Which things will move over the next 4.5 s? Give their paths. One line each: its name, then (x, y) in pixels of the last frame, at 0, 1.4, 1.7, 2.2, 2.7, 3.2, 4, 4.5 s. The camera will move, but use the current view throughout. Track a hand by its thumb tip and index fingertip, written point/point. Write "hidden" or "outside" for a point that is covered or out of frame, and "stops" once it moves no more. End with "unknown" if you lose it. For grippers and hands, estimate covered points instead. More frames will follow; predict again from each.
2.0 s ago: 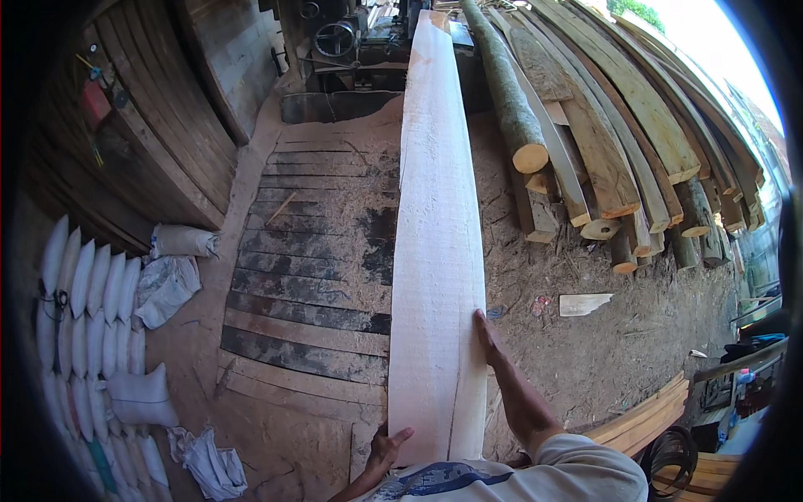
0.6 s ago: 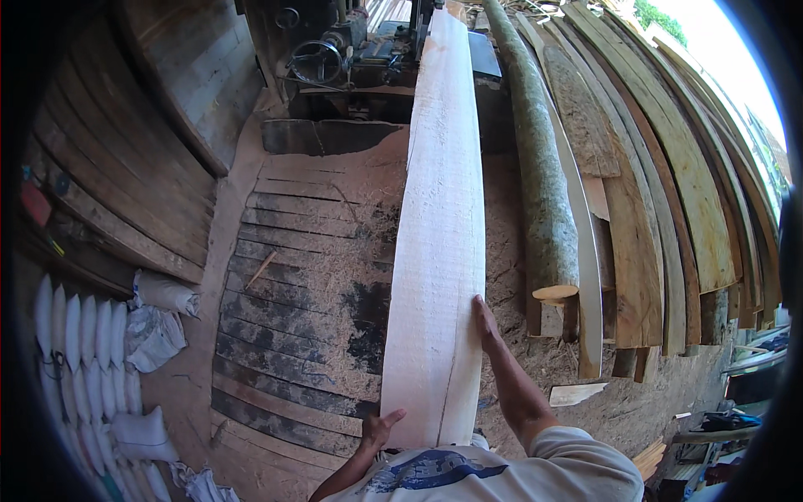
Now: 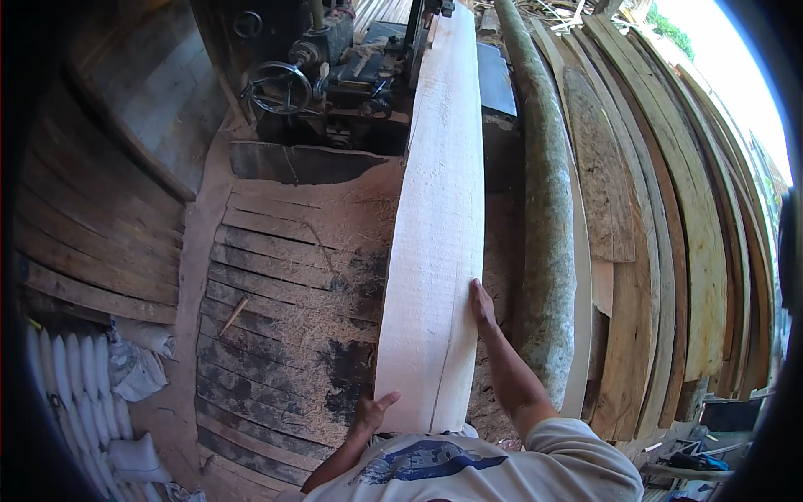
long pale wooden plank: (442, 213) (453, 63) (451, 48) (449, 37) (449, 37) (482, 147) (483, 161) (494, 204)
left hand: (398, 396)/(390, 384) (414, 123)/(395, 135) (348, 209)/(330, 222) (347, 194)/(331, 204) (406, 115)/(401, 136) (447, 301)/(431, 312) (432, 194)/(423, 209) (500, 227)/(472, 214)
right hand: (475, 280)/(471, 282) (477, 121)/(483, 123) (478, 92)/(484, 96) (463, 229)/(468, 227) (476, 256)/(477, 262) (503, 357)/(484, 348) (454, 442)/(477, 427) unknown

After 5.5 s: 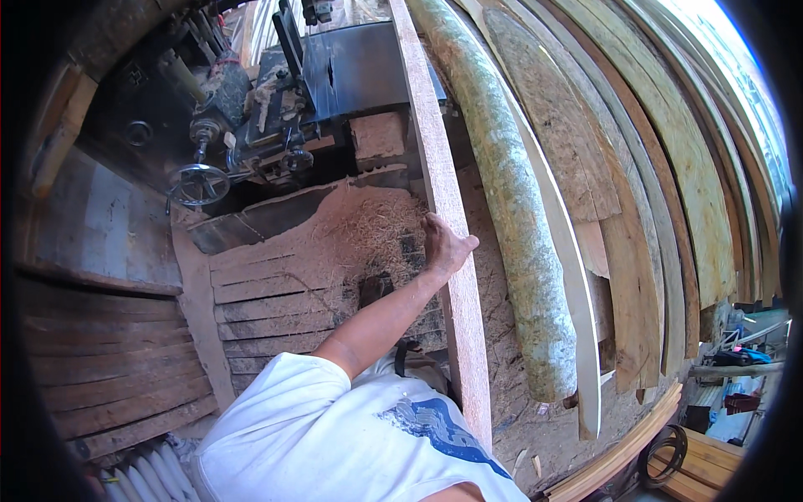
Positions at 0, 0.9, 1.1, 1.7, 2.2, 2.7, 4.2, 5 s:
long pale wooden plank: (448, 226) (481, 266) (456, 237) (403, 151) stops
yellow tape measure: hidden hidden hidden hidden (67, 90) hidden (365, 118) hidden
left hand: (470, 239)/(429, 214) (479, 222)/(430, 219) (440, 230)/(427, 235) (423, 256)/(426, 276) (278, 226)/(279, 237) (312, 259)/(319, 267) (343, 194)/(356, 197) (270, 209)/(275, 214)

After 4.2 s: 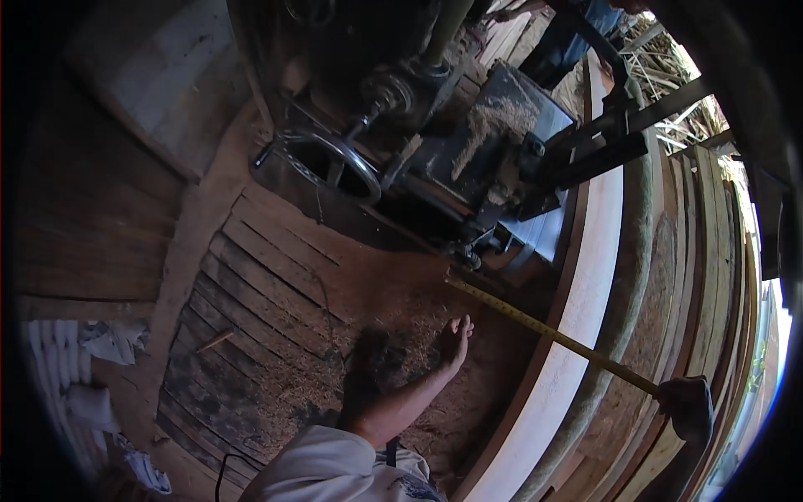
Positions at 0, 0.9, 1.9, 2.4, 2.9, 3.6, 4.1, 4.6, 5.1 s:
long pale wooden plank: (583, 289) (583, 289) (583, 289) (583, 289) (583, 289) (583, 289) (583, 289) (456, 426) (400, 442)
black metal saw fence with adjusting knob: (517, 186) (517, 186) (517, 186) (505, 171) (493, 171) (516, 175) (506, 209) stops
left hand: (466, 315)/(468, 319) (396, 287)/(392, 289) (524, 317)/(522, 313) (437, 230)/(434, 224) (414, 211)/(412, 217) (446, 204)/(446, 192) (367, 390)/(356, 381) outside outside

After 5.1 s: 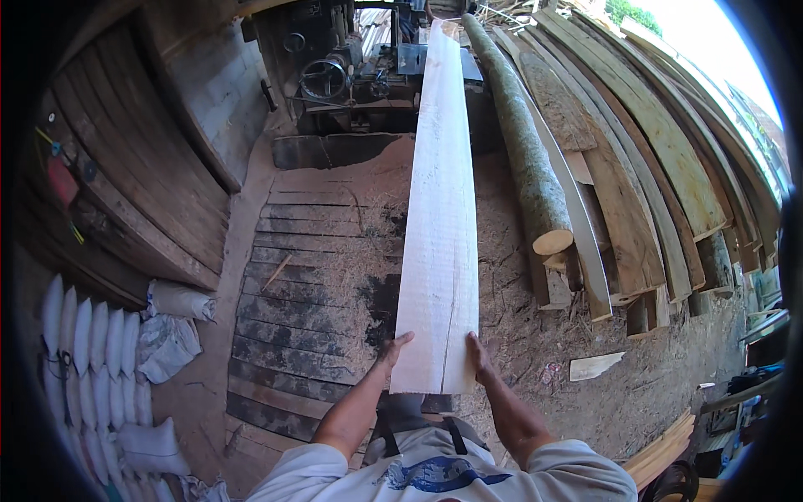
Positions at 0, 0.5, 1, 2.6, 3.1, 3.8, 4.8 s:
long pale wooden plank: (442, 213) (451, 362) (394, 473) outside (395, 501) (396, 435) (417, 216)
left hand: (415, 335)/(418, 338) outside/(412, 501) outside outside outside outside (396, 390)/(383, 375)
right hand: (476, 335)/(466, 338) (478, 498)/(469, 490) outside outside outside outside (464, 299)/(455, 305)

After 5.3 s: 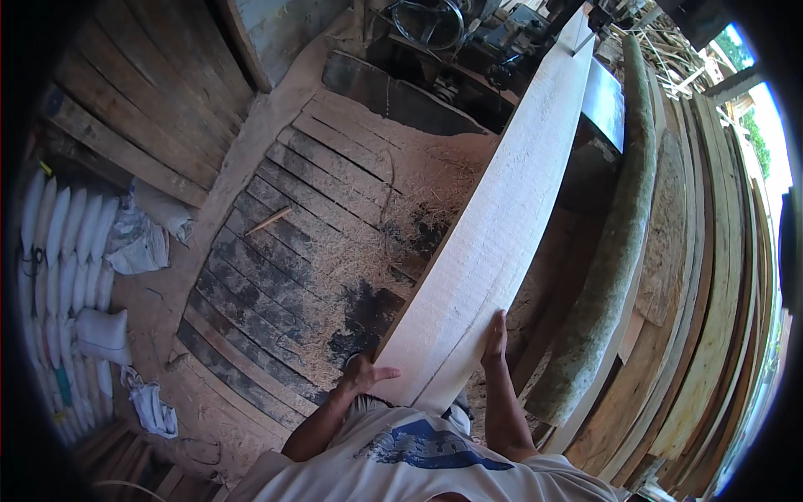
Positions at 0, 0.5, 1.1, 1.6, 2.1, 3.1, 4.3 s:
long pale wooden plank: (504, 220) (546, 133) (560, 92) (566, 48) (566, 48) (549, 183) (507, 201)
left hand: (400, 373)/(393, 350) (493, 220)/(477, 198) (533, 99)/(517, 105) (499, 168)/(485, 170) (439, 186)/(425, 186) (516, 206)/(501, 224) (549, 198)/(533, 205)
right hand: (504, 312)/(492, 308) (548, 226)/(538, 230) (566, 152)/(569, 154) (553, 140)/(556, 141) (494, 308)/(495, 310) (525, 324)/(518, 341) (474, 371)/(467, 383)

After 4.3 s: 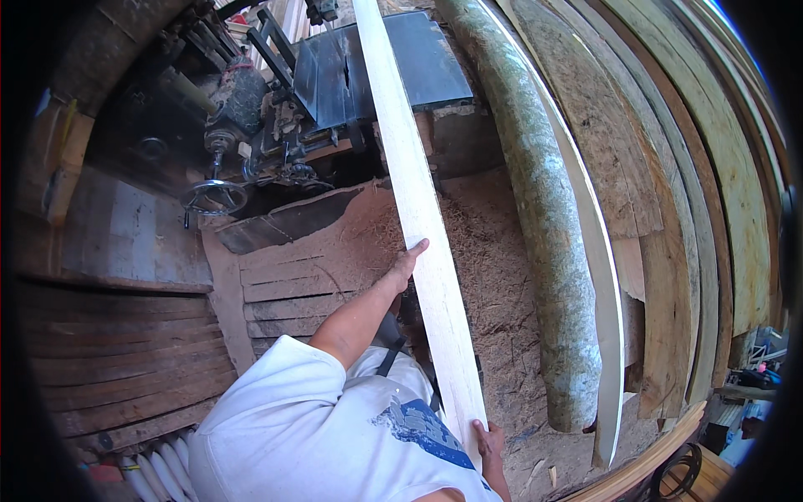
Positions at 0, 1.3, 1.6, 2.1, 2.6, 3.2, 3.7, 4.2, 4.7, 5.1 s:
long pale wooden plank: (424, 232) (437, 190) (479, 167) (479, 167) (479, 167) (479, 167) (479, 167) (466, 377) (410, 454) outside
left hand: (426, 241)/(427, 249) (439, 250)/(438, 258) (339, 189)/(328, 192) (301, 138)/(301, 145) (296, 180)/(299, 182) (306, 158)/(302, 150) (375, 369)/(364, 363) (411, 437)/(407, 429) outside/(426, 488) outside
right hand: (474, 423)/(482, 427) (487, 422)/(501, 414) (432, 296)/(430, 303) (327, 123)/(329, 115) (306, 173)/(315, 182) (313, 185)/(332, 170) (512, 400)/(516, 400) (483, 442)/(483, 432) (428, 501)/(430, 485) outside

